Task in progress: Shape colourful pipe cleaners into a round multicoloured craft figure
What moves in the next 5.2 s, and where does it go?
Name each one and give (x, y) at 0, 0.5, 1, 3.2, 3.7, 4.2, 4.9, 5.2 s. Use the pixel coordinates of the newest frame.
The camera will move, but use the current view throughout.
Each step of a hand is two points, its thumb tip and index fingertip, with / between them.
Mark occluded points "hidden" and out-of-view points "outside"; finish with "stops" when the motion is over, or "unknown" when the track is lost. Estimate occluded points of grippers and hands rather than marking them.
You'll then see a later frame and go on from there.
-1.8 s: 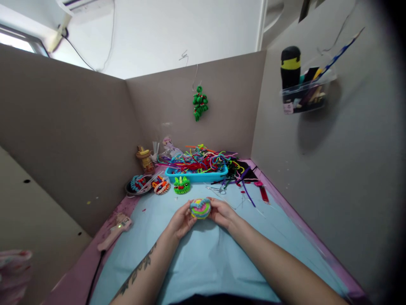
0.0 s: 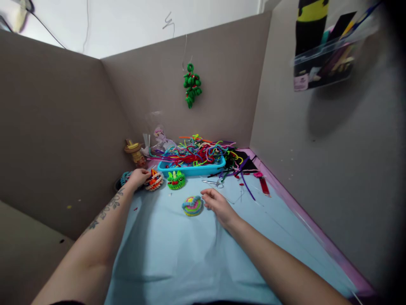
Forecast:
round multicoloured pipe cleaner figure: (193, 206) (193, 206) (192, 203) hidden hidden (201, 207) (195, 204) (193, 206)
light blue pipe cleaner: hidden hidden hidden (190, 154) (187, 146) (191, 114) (183, 121) (177, 163)
dark blue pipe cleaner: hidden hidden hidden hidden hidden (189, 124) (182, 116) (184, 129)
left hand: (152, 175)/(152, 177) (147, 172)/(149, 171) (187, 208)/(190, 185) unknown
right hand: (203, 195)/(202, 194) (205, 194)/(205, 193) (205, 193)/(205, 194) (188, 149)/(187, 150) (189, 142)/(190, 144) (192, 102)/(195, 106) (188, 118)/(189, 120) (171, 183)/(170, 184)

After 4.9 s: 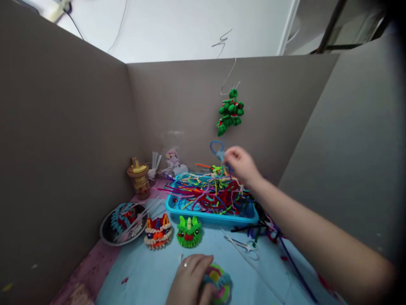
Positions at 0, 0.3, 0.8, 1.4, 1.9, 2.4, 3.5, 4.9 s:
light blue pipe cleaner: (221, 158) (201, 212) (179, 216) (168, 229) (165, 229) (157, 228) (177, 207) (251, 280)
green pipe cleaner lion head: (189, 232) (189, 232) (189, 232) (189, 232) (221, 252) (202, 226) (190, 240) (190, 240)
dark blue pipe cleaner: (216, 147) (216, 163) (216, 190) (216, 221) stops
left hand: (212, 285)/(212, 259) (186, 243)/(189, 242) (166, 237)/(166, 240) (161, 239)/(159, 237) (154, 238)/(156, 237) (144, 239)/(146, 236) (175, 252)/(178, 246) outside
right hand: (230, 154)/(231, 158) (191, 248)/(189, 248) (212, 197)/(210, 197) (222, 199)/(217, 200) (222, 241)/(222, 247) (209, 219)/(210, 219) (207, 284)/(204, 278) outside

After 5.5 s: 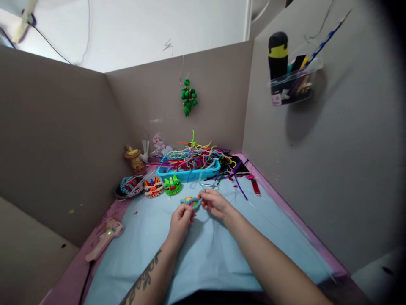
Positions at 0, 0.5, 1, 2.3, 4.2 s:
light blue pipe cleaner: (200, 187) (206, 191) (194, 181) (212, 193) (176, 213)
left hand: (192, 207)/(193, 215) (186, 207)/(184, 211) (184, 205)/(184, 209) (192, 208)/(193, 216) (154, 201)/(148, 195)
right hand: (199, 194)/(201, 196) (219, 176)/(222, 178) (222, 175)/(224, 177) (234, 170)/(233, 175) (205, 182)/(206, 186)

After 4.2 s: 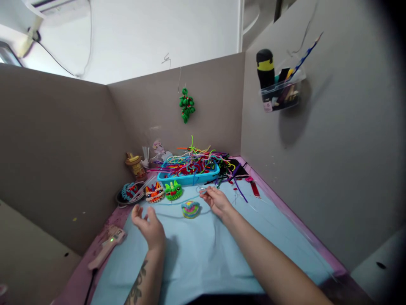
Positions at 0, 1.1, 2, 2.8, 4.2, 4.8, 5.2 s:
light blue pipe cleaner: (178, 217) (161, 233) (159, 240) (161, 238) (160, 234) (162, 233) (163, 232)
left hand: (156, 206)/(150, 200) (182, 211)/(185, 203) (184, 216)/(189, 211) (189, 220)/(191, 212) (187, 219)/(192, 216) (186, 219)/(192, 215) (187, 219)/(191, 213)
right hand: (205, 186)/(206, 190) (214, 196)/(212, 196) (195, 212)/(189, 207) (195, 212)/(188, 209) (190, 215)/(185, 214) (193, 212)/(191, 215) (196, 211)/(190, 211)

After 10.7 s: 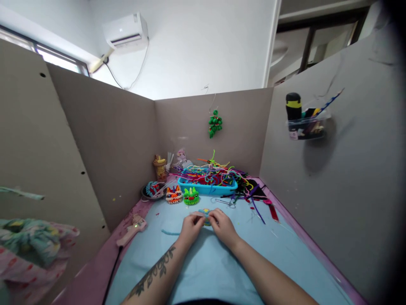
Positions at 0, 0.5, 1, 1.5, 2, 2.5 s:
light blue pipe cleaner: (180, 233) (180, 233) (204, 222) (205, 220) (205, 220) (206, 224)

